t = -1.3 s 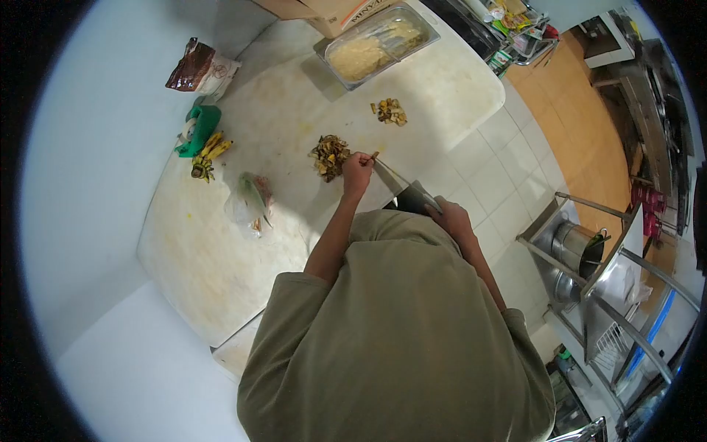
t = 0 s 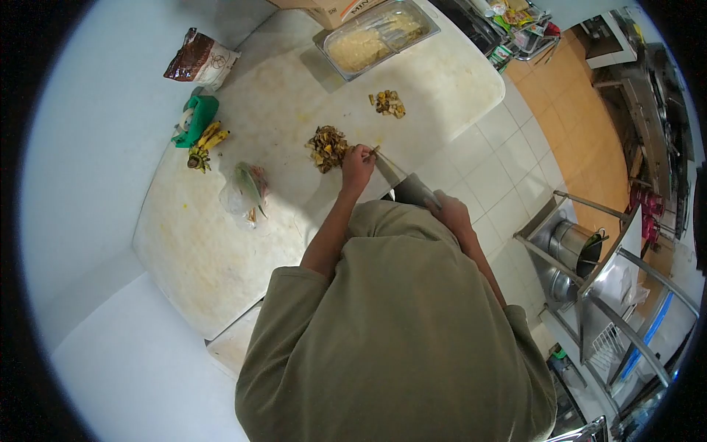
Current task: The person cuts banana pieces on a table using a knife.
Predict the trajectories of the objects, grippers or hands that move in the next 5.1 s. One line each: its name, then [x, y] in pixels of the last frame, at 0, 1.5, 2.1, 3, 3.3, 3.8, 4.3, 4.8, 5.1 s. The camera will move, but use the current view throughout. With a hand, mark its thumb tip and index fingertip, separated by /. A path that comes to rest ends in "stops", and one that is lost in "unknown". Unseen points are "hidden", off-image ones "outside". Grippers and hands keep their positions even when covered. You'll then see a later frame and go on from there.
large kitchen knife: [409, 179] [407, 178] [406, 177] [393, 164] [414, 168] [423, 153] [432, 145] [412, 157] [405, 168]
small banana piece: hidden hidden hidden hidden hidden hidden [375, 93] [369, 142] [366, 139]
left hand: [374, 155]/[369, 153] [373, 155]/[369, 154] [373, 152]/[369, 153] [369, 149]/[366, 148] [365, 142]/[364, 140] [379, 98]/[377, 94] [381, 89]/[379, 89] [371, 146]/[367, 142] [374, 148]/[368, 141]
right hand: [427, 201]/[436, 199] [422, 200]/[430, 197] [423, 197]/[433, 195] [413, 187]/[423, 185] [431, 191]/[443, 192] [435, 176]/[444, 181] [443, 163]/[452, 170] [430, 179]/[440, 181] [422, 189]/[432, 189]

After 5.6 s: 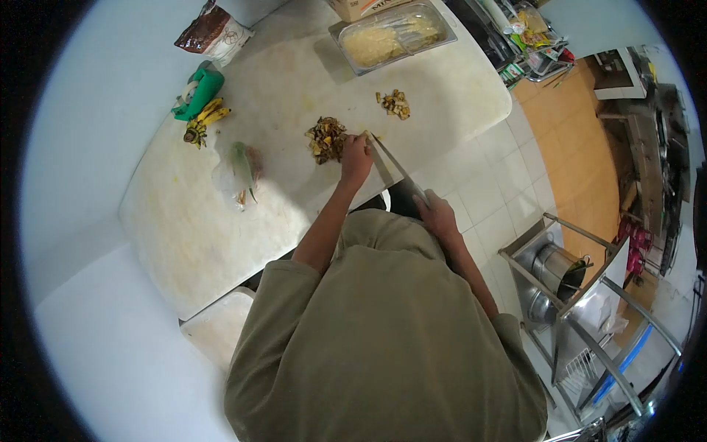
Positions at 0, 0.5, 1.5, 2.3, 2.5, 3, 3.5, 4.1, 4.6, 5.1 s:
large kitchen knife: [403, 173] [397, 168] [416, 146] [421, 158] [417, 159] [417, 166] [421, 173] stops
left hand: [368, 147]/[365, 136] [368, 152]/[366, 143] [379, 155]/[369, 133] [350, 153]/[351, 143] [350, 158]/[351, 147] [353, 153]/[351, 148] [369, 142]/[368, 139] [336, 154]/[338, 143] [341, 150]/[335, 146] [339, 143]/[337, 141]
right hand: [416, 197]/[425, 199] [409, 190]/[419, 187] [429, 174]/[441, 175] [430, 181]/[440, 186] [425, 184]/[435, 189] [426, 197]/[435, 202] stops

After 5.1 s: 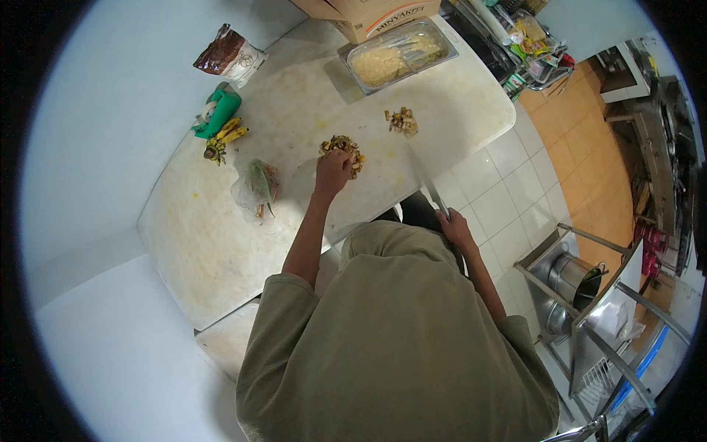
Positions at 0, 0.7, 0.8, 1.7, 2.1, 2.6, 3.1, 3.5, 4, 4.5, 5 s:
large kitchen knife: [431, 186] [430, 185] [429, 186] [411, 181] [407, 175] [409, 180] [432, 155] [436, 169] [420, 172] stops
left hand: [351, 160]/[349, 158] [372, 161]/[373, 157] [381, 164]/[381, 159] [382, 158]/[382, 154] [382, 159]/[381, 154] [382, 156]/[379, 154] [389, 140]/[388, 139] [379, 143]/[379, 137] [367, 159]/[366, 156] [372, 164]/[374, 161] [374, 163]/[372, 161]
right hand: [438, 212]/[445, 218] [438, 209]/[445, 216] [437, 211]/[445, 218] [426, 204]/[438, 206] [419, 199]/[431, 199] [421, 205]/[434, 206] [445, 176]/[459, 180] [444, 189]/[456, 194] [432, 196]/[444, 201] [427, 200]/[440, 206] [428, 201]/[440, 208]

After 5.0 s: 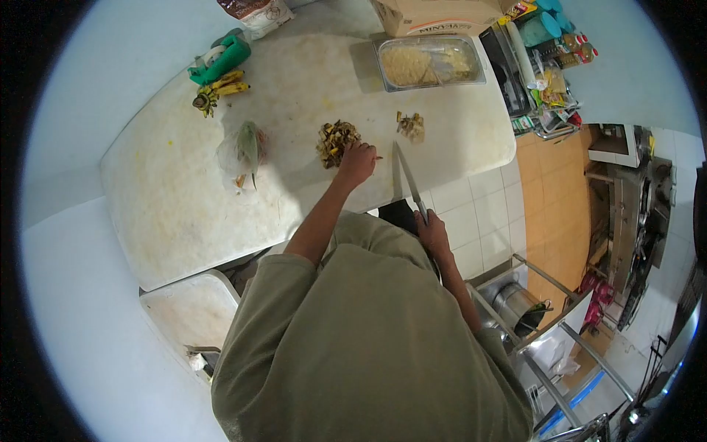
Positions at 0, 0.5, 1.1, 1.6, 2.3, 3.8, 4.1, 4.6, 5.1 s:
large kitchen knife: [412, 186] [413, 184] [424, 188] [414, 187] [414, 186] [422, 205] [421, 195] [437, 182] [415, 179]
small banana piece: hidden hidden hidden hidden hidden [352, 147] [383, 154] [395, 151] [382, 147]
left hand: [374, 160]/[372, 158] [380, 154]/[374, 150] [396, 148]/[400, 138] [401, 395]/[428, 360] outside/[404, 411] [357, 146]/[354, 150] [384, 155]/[379, 154] [395, 153]/[393, 147] [385, 152]/[383, 149]
right hand: [417, 212]/[426, 221] [418, 206]/[425, 216] [426, 217]/[429, 229] [418, 213]/[424, 225] [421, 209]/[427, 219] [425, 232]/[428, 242] [427, 223]/[432, 231] [456, 200]/[460, 204] [428, 204]/[434, 205]

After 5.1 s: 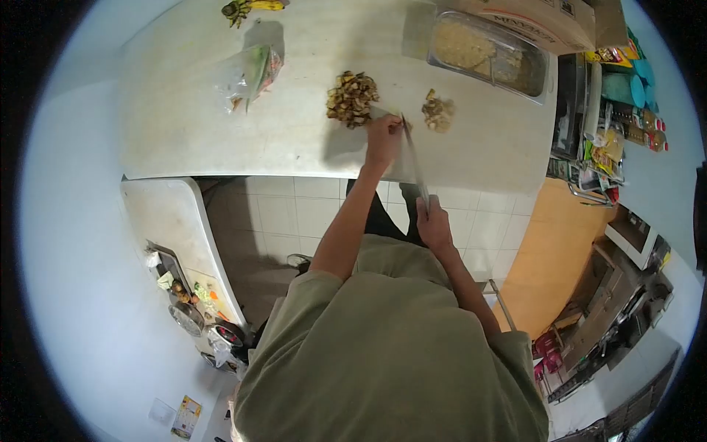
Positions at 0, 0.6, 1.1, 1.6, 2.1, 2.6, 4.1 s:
large kitchen knife: [418, 168] [403, 165] [406, 169] [406, 168] [405, 167] [404, 171] [492, 203]
left hand: [399, 126]/[398, 121] [401, 135]/[405, 124] [404, 134]/[406, 125] [403, 133]/[405, 126] [403, 133]/[405, 126] [404, 133]/[406, 126] [448, 122]/[446, 110]
right hand: [418, 201]/[426, 205] [391, 199]/[397, 207] [394, 203]/[399, 212] [394, 201]/[401, 209] [391, 200]/[398, 207] [391, 204]/[397, 212] [483, 235]/[483, 241]

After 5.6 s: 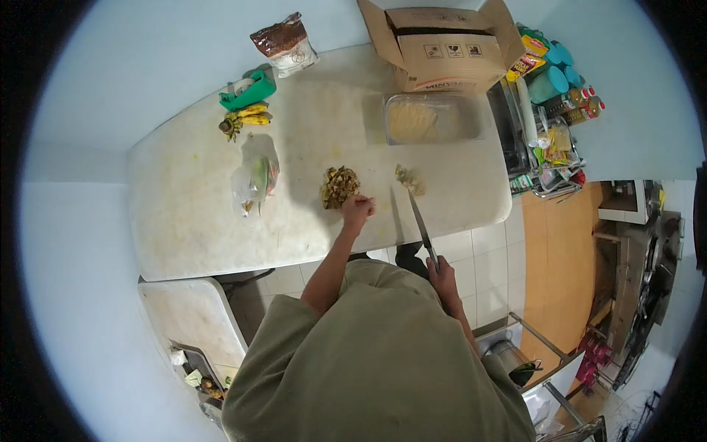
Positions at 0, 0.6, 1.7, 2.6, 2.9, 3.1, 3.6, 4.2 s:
large kitchen knife: [423, 230] [428, 247] [380, 232] [379, 237] [378, 229] [380, 232] [416, 212] [446, 224]
small banana piece: hidden [406, 185] [370, 205] [372, 204] [371, 204] [371, 204] hidden hidden
left hand: [372, 201]/[369, 199] [406, 196]/[402, 186] [372, 205]/[369, 204] [372, 210]/[371, 207] [372, 210]/[370, 207] [372, 209]/[371, 206] [384, 200]/[380, 199] [358, 187]/[356, 179]
right hand: [430, 259]/[436, 266] [422, 277]/[426, 288] [381, 259]/[388, 267] [377, 269]/[384, 275] [376, 259]/[384, 264] [382, 264]/[391, 268] [419, 235]/[428, 239] [449, 252]/[454, 262]

